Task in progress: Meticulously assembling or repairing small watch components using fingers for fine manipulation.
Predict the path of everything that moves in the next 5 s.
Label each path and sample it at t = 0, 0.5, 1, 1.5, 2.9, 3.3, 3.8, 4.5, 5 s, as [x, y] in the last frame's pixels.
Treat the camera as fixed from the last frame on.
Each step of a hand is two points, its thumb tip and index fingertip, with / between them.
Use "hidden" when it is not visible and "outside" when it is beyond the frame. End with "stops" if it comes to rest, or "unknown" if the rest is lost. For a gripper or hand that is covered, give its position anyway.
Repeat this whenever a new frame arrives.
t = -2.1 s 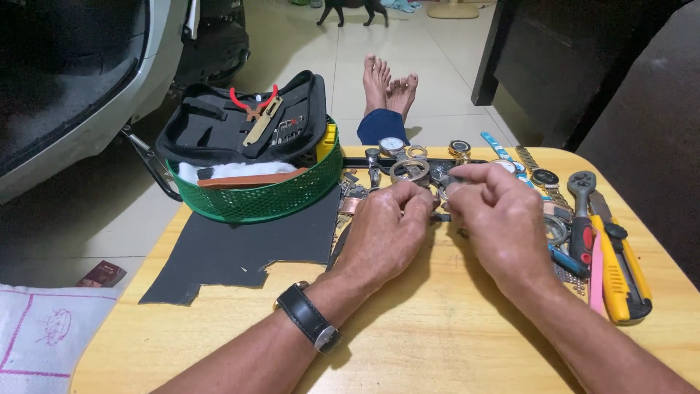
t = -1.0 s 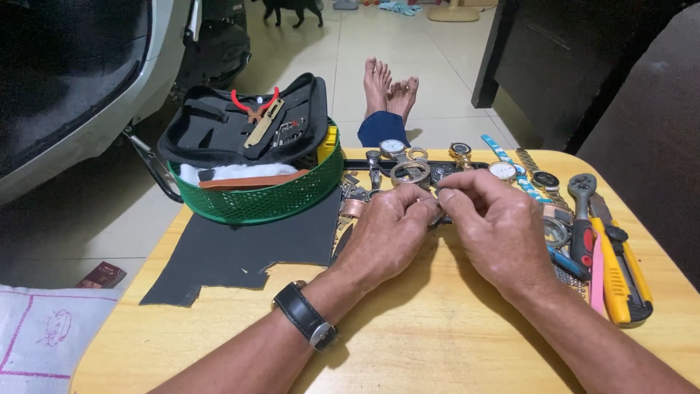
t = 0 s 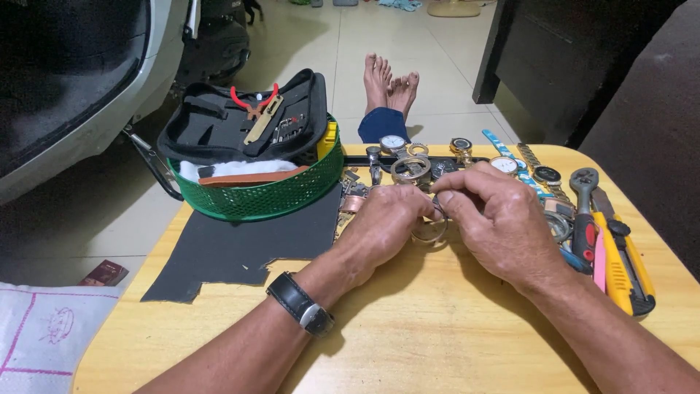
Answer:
left hand: [429, 204]/[441, 214] [429, 206]/[437, 219] [431, 210]/[436, 226] [429, 207]/[437, 220] [424, 203]/[434, 215] [426, 204]/[437, 218] [421, 192]/[433, 205] [420, 200]/[432, 208] [419, 202]/[429, 213]

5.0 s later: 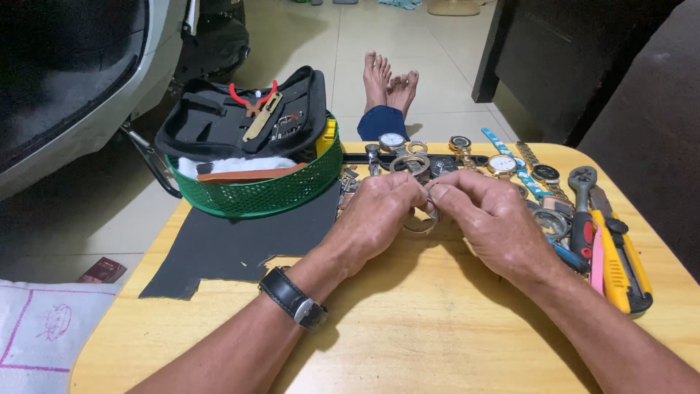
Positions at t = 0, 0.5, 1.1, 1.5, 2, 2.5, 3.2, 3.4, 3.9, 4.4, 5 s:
small silver metal-band watch: [422, 213] [423, 215] [424, 215] [432, 210] [433, 207] [436, 204] [447, 195] [445, 193] [446, 192] [438, 193] [439, 196]
left hand: [418, 199]/[428, 210] [415, 203]/[427, 214] [419, 201]/[431, 212] [424, 191]/[422, 187] [431, 186]/[428, 184] [431, 188]/[431, 184] [436, 194]/[445, 191] [432, 192]/[444, 188] [435, 193]/[441, 184] [428, 190]/[419, 178] [429, 186]/[439, 206]
right hand: [441, 192]/[427, 195] [441, 197]/[431, 199] [437, 195]/[432, 194] [445, 190]/[440, 190] [447, 188]/[437, 191] [448, 183]/[440, 187] [459, 176]/[455, 170] [457, 177]/[450, 170] [458, 179]/[451, 174] [455, 180]/[452, 171] [451, 178]/[453, 172]

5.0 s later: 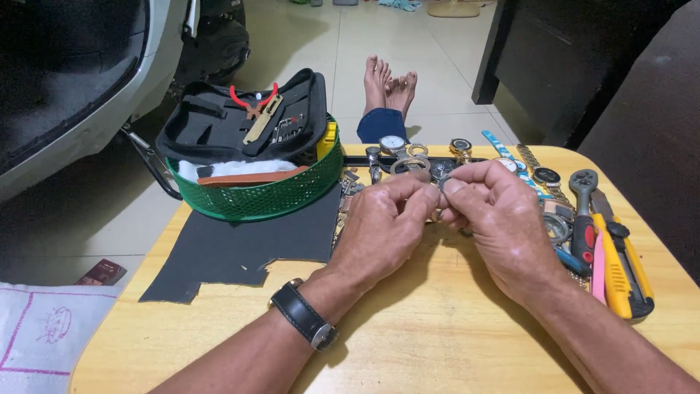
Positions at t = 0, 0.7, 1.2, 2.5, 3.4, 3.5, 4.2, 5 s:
left hand: [431, 190]/[441, 210] [431, 207]/[444, 200] [432, 205]/[441, 206] [430, 217]/[441, 213] stops
right hand: [453, 182]/[455, 176] [450, 189]/[454, 180] [457, 188]/[457, 178] [445, 194]/[444, 191] [446, 187]/[444, 178] [447, 187]/[444, 177] [452, 182]/[451, 175] [452, 194]/[446, 181]

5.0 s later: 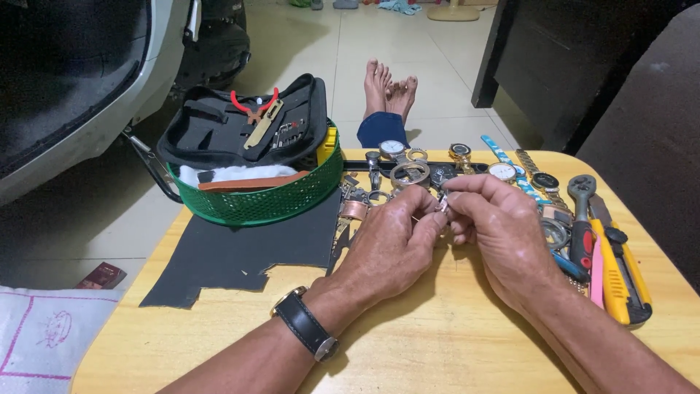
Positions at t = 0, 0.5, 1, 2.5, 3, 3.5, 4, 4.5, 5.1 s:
left hand: [433, 217]/[437, 223] [434, 217]/[435, 222] [433, 213]/[435, 222] [435, 219]/[437, 226] [436, 212]/[441, 226] [426, 201]/[434, 218] [422, 200]/[429, 216] [423, 206]/[433, 220] [426, 205]/[433, 220]

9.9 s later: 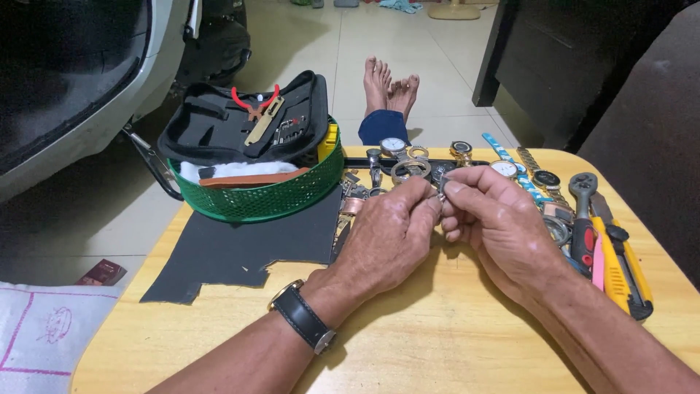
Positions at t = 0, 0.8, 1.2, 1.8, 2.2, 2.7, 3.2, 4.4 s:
right hand: [451, 182]/[447, 179] [453, 193]/[445, 191] [449, 198]/[445, 192] [451, 193]/[449, 183] [459, 193]/[453, 182] stops

